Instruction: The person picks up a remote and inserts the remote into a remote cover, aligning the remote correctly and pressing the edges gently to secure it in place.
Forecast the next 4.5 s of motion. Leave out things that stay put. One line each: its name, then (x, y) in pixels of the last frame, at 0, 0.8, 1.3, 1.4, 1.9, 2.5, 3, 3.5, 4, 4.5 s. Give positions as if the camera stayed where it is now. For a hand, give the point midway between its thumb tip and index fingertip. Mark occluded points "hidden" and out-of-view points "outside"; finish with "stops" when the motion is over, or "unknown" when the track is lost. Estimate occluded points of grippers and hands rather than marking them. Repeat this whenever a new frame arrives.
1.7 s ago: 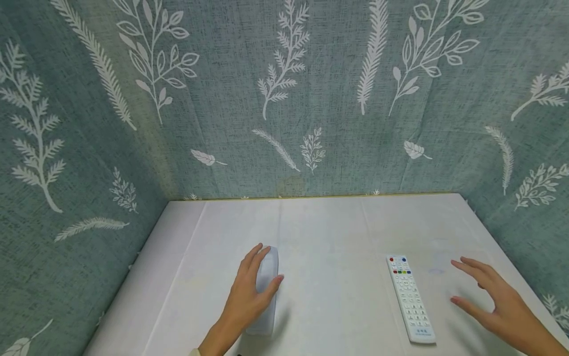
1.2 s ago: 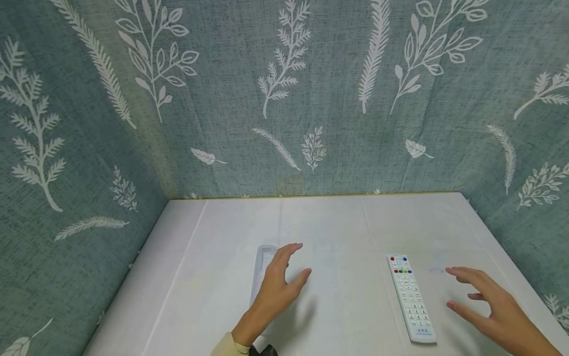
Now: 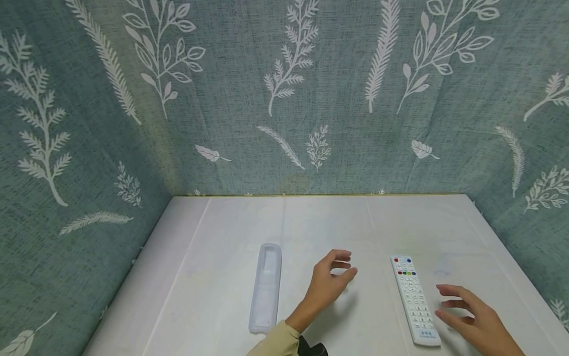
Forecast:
white remote control: (415, 299) (415, 299) (415, 299) (415, 301) (414, 299) (412, 298) (408, 294) (403, 287) (390, 278) (373, 270)
left hand: (347, 259) (371, 264) (388, 271) (391, 275) (396, 283) (389, 279) (385, 274) (380, 266) (367, 257) (351, 248)
right hand: (424, 295) (420, 297) (415, 300) (415, 300) (414, 299) (414, 299) (408, 295) (403, 288) (393, 280) (376, 272)

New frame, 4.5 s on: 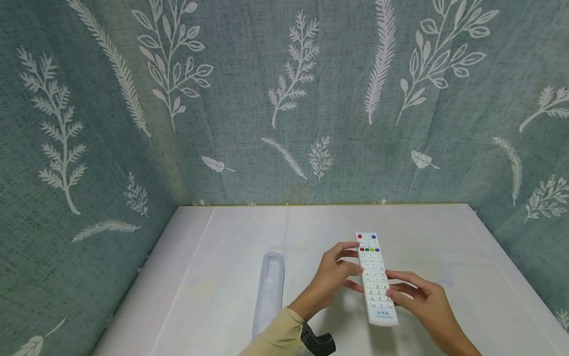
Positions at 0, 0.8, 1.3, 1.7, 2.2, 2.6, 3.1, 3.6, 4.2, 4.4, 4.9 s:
white remote control: (375, 277) (362, 272) (350, 268) (341, 267) (331, 267) (323, 267) (314, 266) (304, 261) (298, 246) (296, 239) (290, 229)
left hand: (353, 255) (340, 250) (329, 248) (319, 246) (309, 247) (300, 248) (291, 249) (285, 249) (276, 246) (276, 244) (271, 239)
right hand: (378, 279) (364, 274) (355, 271) (344, 272) (331, 270) (321, 270) (311, 268) (302, 262) (294, 248) (293, 243) (287, 231)

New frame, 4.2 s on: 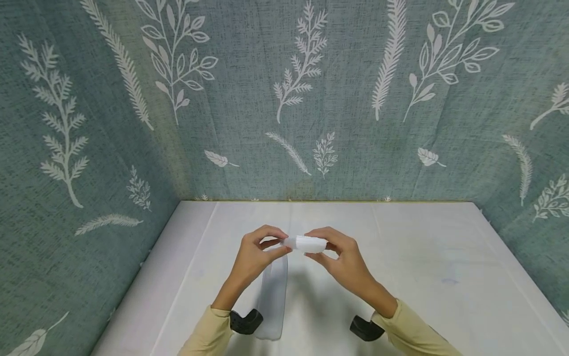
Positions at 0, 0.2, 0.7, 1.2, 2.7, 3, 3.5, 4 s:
white remote control: (303, 243) (301, 236) (295, 226) (287, 220) (278, 216) (279, 218) (281, 223) (280, 231)
left hand: (282, 243) (281, 241) (276, 235) (270, 230) (264, 224) (265, 226) (268, 230) (267, 238)
right hand: (299, 245) (298, 240) (293, 228) (288, 216) (280, 205) (281, 207) (282, 211) (280, 219)

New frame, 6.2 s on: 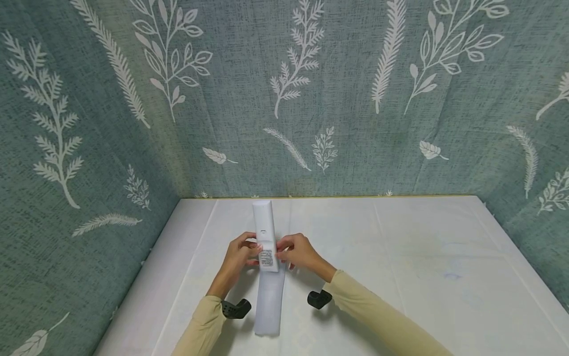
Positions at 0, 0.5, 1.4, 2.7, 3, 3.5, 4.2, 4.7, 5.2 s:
white remote control: (265, 236) (264, 237) (266, 237) (271, 240) (273, 242) (278, 243) (285, 236) (291, 225) (302, 218)
translucent silicone remote cover: (270, 291) (270, 291) (271, 291) (275, 290) (277, 292) (279, 293) (287, 290) (293, 279) (304, 273)
left hand: (255, 242) (254, 242) (256, 241) (258, 251) (260, 256) (264, 255) (270, 248) (276, 238) (285, 231)
right hand: (267, 251) (269, 263) (277, 269) (271, 252) (274, 253) (279, 253) (285, 246) (293, 237) (302, 229)

